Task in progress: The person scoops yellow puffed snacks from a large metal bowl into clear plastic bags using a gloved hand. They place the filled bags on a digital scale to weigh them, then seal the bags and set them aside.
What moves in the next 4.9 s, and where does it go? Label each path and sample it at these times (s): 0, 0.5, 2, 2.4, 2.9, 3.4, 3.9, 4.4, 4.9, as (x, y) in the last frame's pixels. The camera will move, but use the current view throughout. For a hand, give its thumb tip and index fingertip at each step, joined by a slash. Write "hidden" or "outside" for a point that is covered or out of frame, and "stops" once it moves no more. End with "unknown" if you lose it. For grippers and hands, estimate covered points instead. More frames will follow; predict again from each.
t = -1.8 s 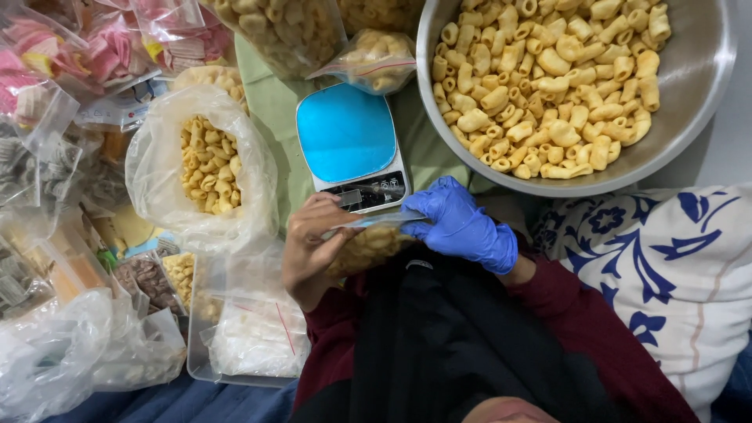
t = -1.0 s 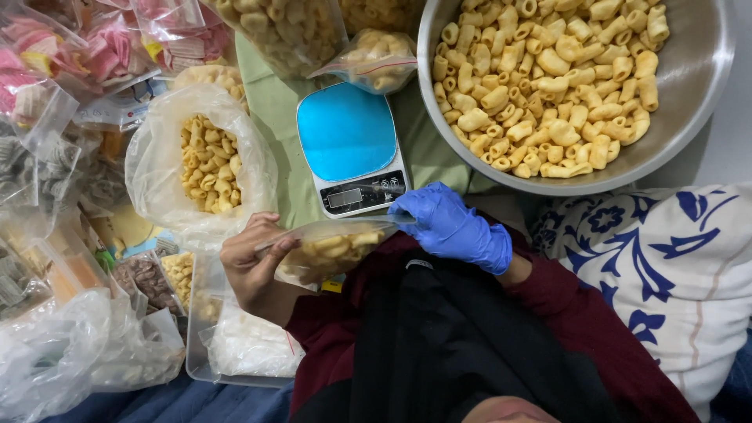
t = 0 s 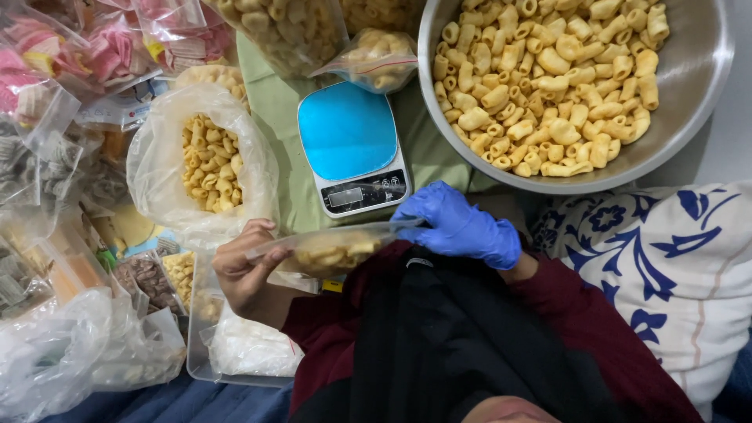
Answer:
clear zip bag filled with yellow snacks: (335, 253) (341, 255) (339, 251) (343, 248) (354, 246) (354, 247) (356, 246) (360, 243) (363, 243)
left hand: (286, 248)/(289, 253) (304, 244)/(302, 251) (318, 231)/(315, 240) (323, 230)/(321, 237) (342, 228)/(337, 236) (341, 227)/(337, 233) (346, 227)/(346, 225) (351, 226)/(350, 226) (357, 225)/(359, 224)
right hand: (395, 239)/(402, 229) (400, 253)/(401, 245) (398, 235)/(392, 225) (393, 237)/(395, 231) (394, 240)/(400, 231) (395, 236)/(399, 230) (390, 227)/(395, 228) stops

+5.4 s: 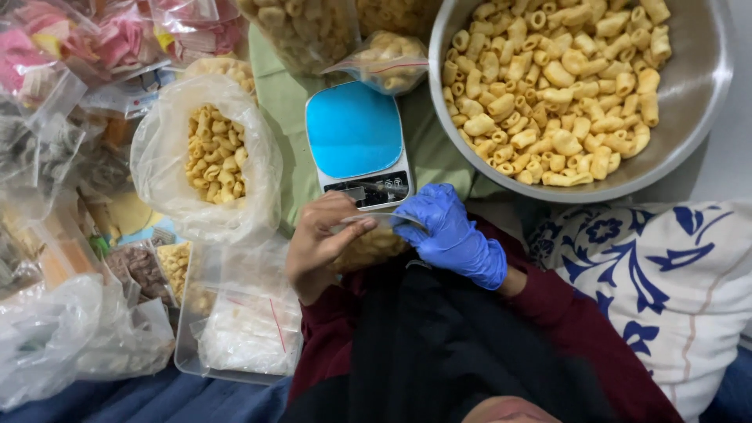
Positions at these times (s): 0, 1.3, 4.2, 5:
left hand: (373, 225)/(373, 223) (384, 227)/(373, 232) outside (210, 283)/(181, 300)
right hand: (390, 231)/(396, 226) (392, 227)/(392, 220) outside (211, 300)/(218, 287)

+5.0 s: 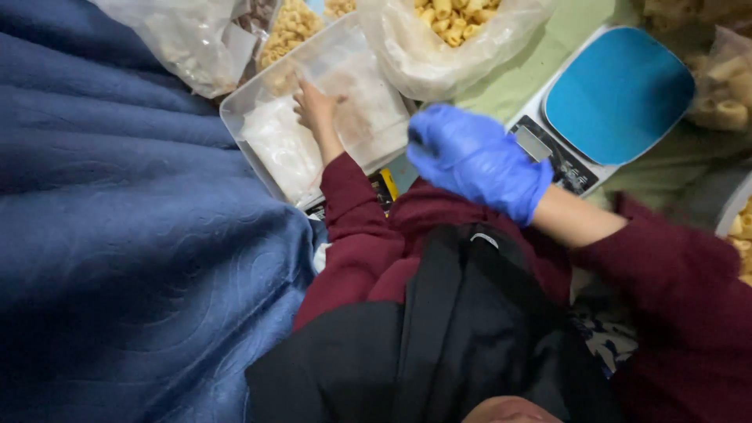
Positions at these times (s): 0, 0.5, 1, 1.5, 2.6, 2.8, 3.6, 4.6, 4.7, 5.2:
clear plastic zip pouch: (356, 103) (363, 84) (423, 45) (647, 102) (655, 122) (652, 126) (663, 167) (646, 149) (648, 150) (668, 137)
left hand: (344, 97)/(311, 84) (326, 54)/(316, 48) (344, 9)/(340, 17) (589, 32)/(576, 37) (569, 54)/(561, 60) (570, 53)/(560, 58) (615, 104)/(590, 27) (629, 226)/(614, 230) (629, 221)/(612, 230) (637, 251)/(629, 263)
right hand: (412, 154)/(423, 148) (424, 153)/(437, 154) (532, 168)/(538, 153) (653, 226)/(659, 222) (656, 241)/(660, 222) (656, 245)/(653, 227) (642, 227)/(668, 213) (632, 223)/(646, 243) (623, 223)/(626, 234) (607, 226)/(630, 185)

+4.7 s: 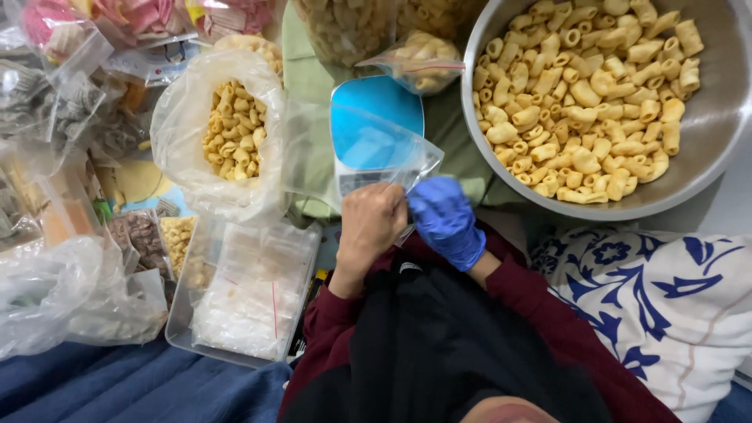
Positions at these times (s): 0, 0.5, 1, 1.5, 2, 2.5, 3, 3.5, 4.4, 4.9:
clear plastic zip pouch: (362, 153) (356, 141) (391, 186) (393, 186) (398, 196) (389, 181) (408, 170) (402, 157) (467, 128) (419, 136)
handful of yellow puffed snacks: hidden hidden hidden hidden hidden hidden hidden (575, 85) (550, 117) (462, 130)
left hand: (397, 196)/(393, 210) (415, 209)/(420, 219) (480, 242)/(468, 252) (426, 259)/(455, 217) (392, 232)/(455, 198) (383, 220)/(384, 134) (412, 209)/(415, 124) (419, 204)/(404, 109) (477, 176)/(470, 71) (430, 181)/(414, 93)
right hand: (407, 195)/(413, 200) (393, 208)/(376, 177) (319, 167)/(312, 140) (334, 194)/(319, 143) (381, 209)/(346, 174) (513, 151)/(498, 129) (516, 164)/(498, 128) (549, 104)/(557, 75) (594, 100)/(582, 57) (542, 151)/(531, 94)

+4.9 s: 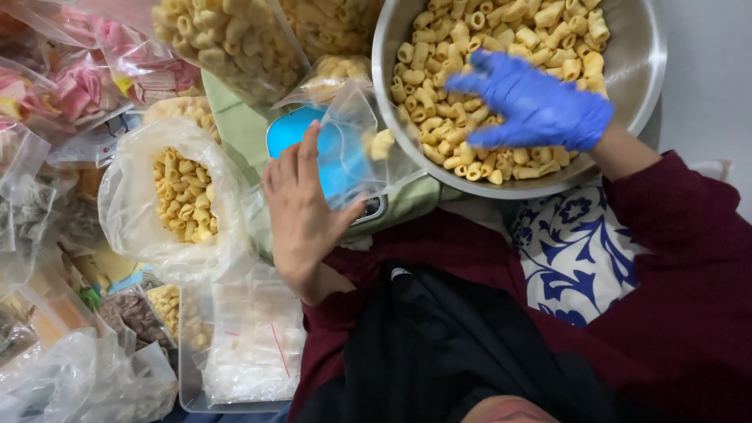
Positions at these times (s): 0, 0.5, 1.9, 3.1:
clear plastic zip pouch: (338, 162) (358, 160) (363, 151) (378, 142)
handful of yellow puffed snacks: (378, 145) (345, 188) (359, 168) (376, 155)
left hand: (366, 199)/(315, 125) (389, 199)/(335, 122) (385, 190)/(335, 112) (406, 181)/(349, 103)
right hand: (463, 141)/(440, 88) (480, 143)/(449, 130) (504, 66)/(507, 9) (468, 59)/(490, 6)

